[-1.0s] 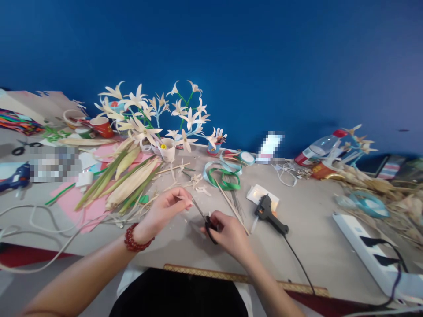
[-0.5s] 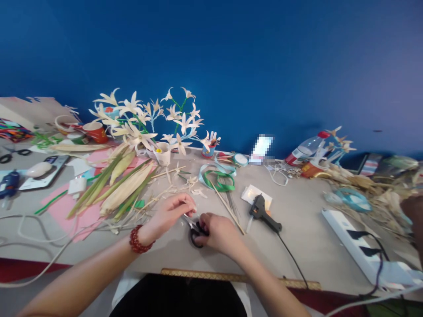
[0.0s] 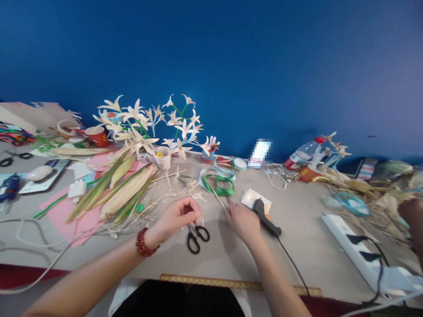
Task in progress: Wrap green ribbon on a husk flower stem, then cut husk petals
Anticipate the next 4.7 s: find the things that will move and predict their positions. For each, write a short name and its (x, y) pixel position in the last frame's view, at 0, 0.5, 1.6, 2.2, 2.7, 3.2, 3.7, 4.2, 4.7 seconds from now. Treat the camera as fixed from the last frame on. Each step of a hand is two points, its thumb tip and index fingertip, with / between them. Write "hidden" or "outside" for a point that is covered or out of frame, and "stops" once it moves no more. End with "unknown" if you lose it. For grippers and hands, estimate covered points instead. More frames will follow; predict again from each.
thin husk-wrapped stem: (223, 205) (225, 201) (198, 196) (203, 204) (208, 199) (223, 200) (202, 206) (202, 204) (224, 196)
small white strip of tape: (200, 217) (200, 214) (202, 203) (201, 205) (200, 207) (190, 204) (196, 207) (202, 209) (199, 205)
left hand: (202, 213)/(197, 215) (198, 205)/(198, 211) (199, 200)/(200, 204) (202, 208)/(202, 211) (200, 204)/(200, 208) (198, 206)/(198, 209) (200, 210)/(200, 212) (200, 208)/(200, 210) (198, 205)/(196, 208)
right hand: (230, 211)/(231, 213) (229, 207)/(230, 210) (205, 205)/(203, 214) (204, 205)/(208, 222) (210, 202)/(213, 217) (220, 202)/(226, 224) (203, 208)/(211, 229) (201, 208)/(208, 224) (223, 198)/(220, 208)

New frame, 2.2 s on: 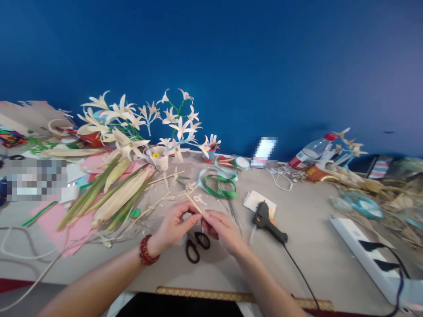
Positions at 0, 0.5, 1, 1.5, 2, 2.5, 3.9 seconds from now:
thin husk-wrapped stem: (202, 213) (207, 208) (224, 209) (200, 215) (201, 214) (225, 204) (213, 204)
small white strip of tape: (200, 212) (199, 214) (188, 211) (195, 214) (202, 216) (198, 212) (201, 205)
right hand: (203, 212)/(208, 231) (210, 209)/(213, 225) (221, 210)/(227, 233) (202, 215)/(211, 238) (200, 215)/(208, 232) (224, 204)/(221, 215) (211, 207)/(205, 209)

